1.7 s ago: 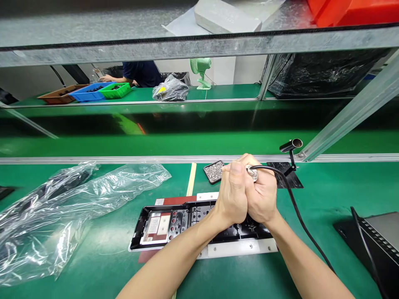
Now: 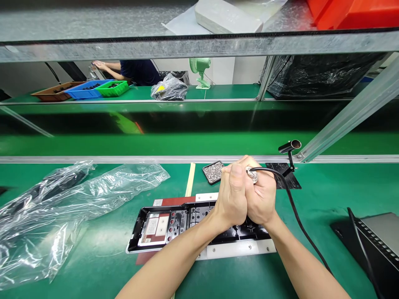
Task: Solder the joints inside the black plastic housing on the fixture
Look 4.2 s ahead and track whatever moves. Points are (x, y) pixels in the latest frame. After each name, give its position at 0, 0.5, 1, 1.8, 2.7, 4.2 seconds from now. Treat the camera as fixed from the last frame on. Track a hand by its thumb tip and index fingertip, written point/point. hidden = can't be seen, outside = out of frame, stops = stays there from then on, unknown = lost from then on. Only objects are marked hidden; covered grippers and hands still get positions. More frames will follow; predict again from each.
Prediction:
corded soldering iron with yellow handle: (252, 176) (251, 176) (251, 176) (250, 176) (250, 176) (243, 193)
left hand: (240, 160)/(253, 185) (240, 160)/(251, 185) (241, 160)/(252, 185) (240, 161)/(250, 185) (240, 162)/(251, 185) (192, 214)/(188, 226)
right hand: (235, 172)/(234, 184) (234, 173)/(231, 183) (234, 173)/(232, 182) (234, 173)/(231, 182) (235, 172)/(232, 182) (246, 170)/(245, 189)

